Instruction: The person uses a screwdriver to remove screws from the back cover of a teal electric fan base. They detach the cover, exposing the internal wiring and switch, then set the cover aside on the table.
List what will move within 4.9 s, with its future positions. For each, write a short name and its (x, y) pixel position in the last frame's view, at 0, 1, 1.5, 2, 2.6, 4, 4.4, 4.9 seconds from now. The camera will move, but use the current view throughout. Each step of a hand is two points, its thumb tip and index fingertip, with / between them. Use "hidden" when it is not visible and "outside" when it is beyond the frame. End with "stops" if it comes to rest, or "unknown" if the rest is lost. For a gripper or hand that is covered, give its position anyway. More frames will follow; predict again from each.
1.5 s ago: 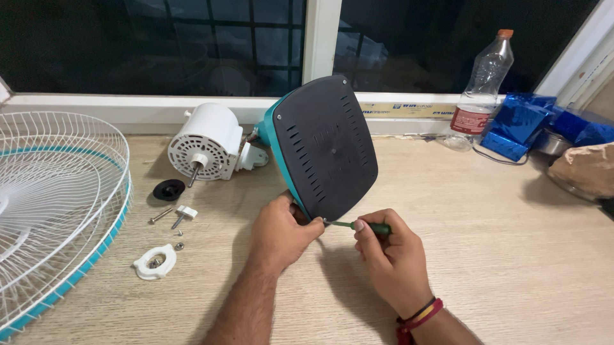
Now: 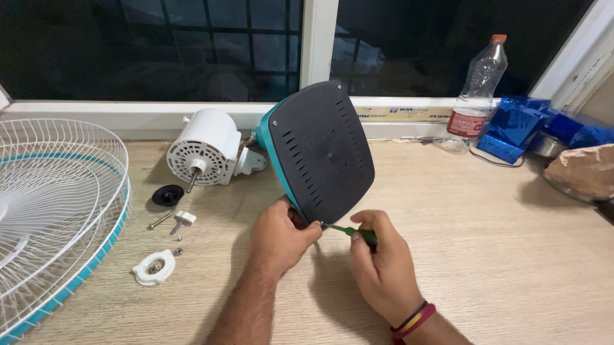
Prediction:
green screwdriver: (355, 233) (356, 232) (357, 234) (361, 234) (388, 214) (390, 219) stops
left hand: (319, 228)/(306, 217) (320, 227)/(307, 215) (316, 226)/(307, 213) (317, 226)/(303, 215) (330, 272)/(336, 272) (304, 204)/(286, 197) (314, 203)/(300, 211) (314, 202)/(300, 210)
right hand: (356, 232)/(353, 218) (364, 229)/(365, 218) (357, 234)/(354, 227) (357, 232)/(357, 233) (386, 222)/(391, 219) (321, 230)/(325, 218) (319, 229)/(322, 214) (322, 226)/(324, 219)

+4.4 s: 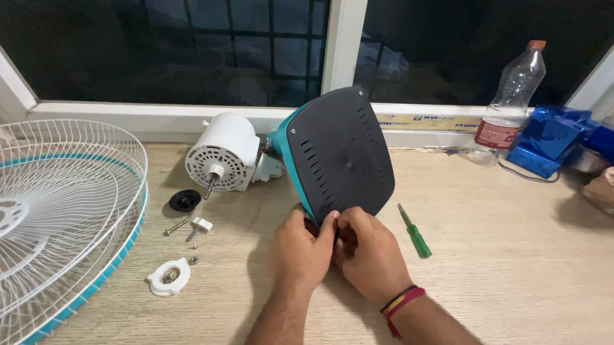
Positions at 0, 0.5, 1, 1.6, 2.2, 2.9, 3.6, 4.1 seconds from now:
green screwdriver: (413, 232) (413, 232) (413, 232) (413, 232) (408, 223) (391, 241) (386, 249) (384, 248)
left hand: (336, 213)/(321, 220) (336, 212)/(321, 219) (335, 213)/(322, 221) (337, 213)/(322, 220) (341, 231)/(323, 240) (342, 234)/(327, 247) stops
right hand: (340, 240)/(344, 224) (343, 236)/(345, 230) (340, 236)/(345, 213) (341, 240)/(344, 212) (399, 225)/(418, 207) (386, 246)/(382, 240) (383, 247)/(377, 250) (386, 235)/(386, 238)

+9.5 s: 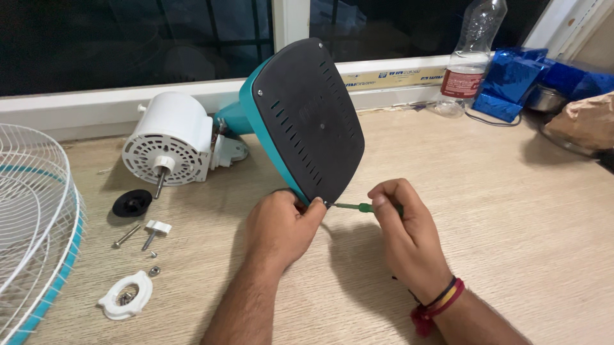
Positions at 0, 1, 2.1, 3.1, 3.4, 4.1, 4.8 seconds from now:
right hand: (378, 196)/(368, 197) (369, 207)/(372, 206) (377, 209)/(373, 199) (376, 196)/(375, 195) (370, 203)/(370, 205) (364, 211)/(363, 213) (371, 208)/(365, 208)

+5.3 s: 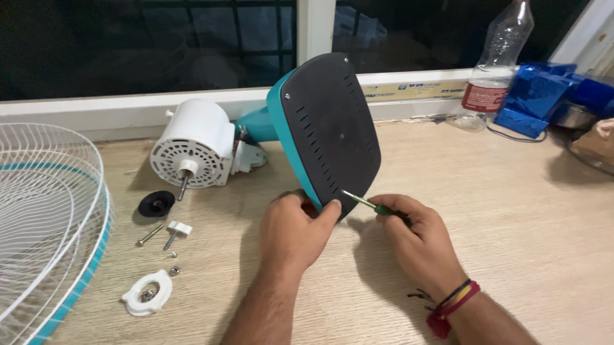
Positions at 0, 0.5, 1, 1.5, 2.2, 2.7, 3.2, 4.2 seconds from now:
green screwdriver: (378, 209) (360, 203) (360, 206) (356, 208) (369, 214) (370, 218) (368, 216) (372, 210)
left hand: (336, 204)/(322, 211) (329, 204)/(312, 186) (331, 203)/(310, 175) (331, 203)/(313, 173) (332, 205)/(318, 184) stops
right hand: (389, 219)/(372, 206) (368, 202)/(360, 201) (356, 209)/(358, 209) (355, 206)/(359, 208) (371, 213)/(371, 218) (364, 220)/(364, 216) (368, 205)/(378, 210) (374, 202)/(375, 206)

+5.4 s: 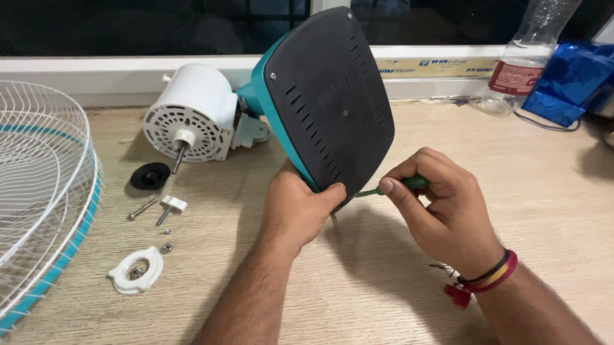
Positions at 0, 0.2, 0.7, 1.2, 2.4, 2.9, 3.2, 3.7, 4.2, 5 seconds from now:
green screwdriver: (385, 190) (384, 191) (384, 191) (387, 190) (392, 203) stops
right hand: (384, 185)/(391, 188) (383, 186)/(390, 189) (384, 180)/(385, 193) (390, 174)/(391, 195) (404, 194)/(396, 204) (404, 194)/(395, 207) (402, 196)/(394, 207) (404, 193)/(392, 206) (406, 187)/(394, 195) (404, 190)/(392, 195)

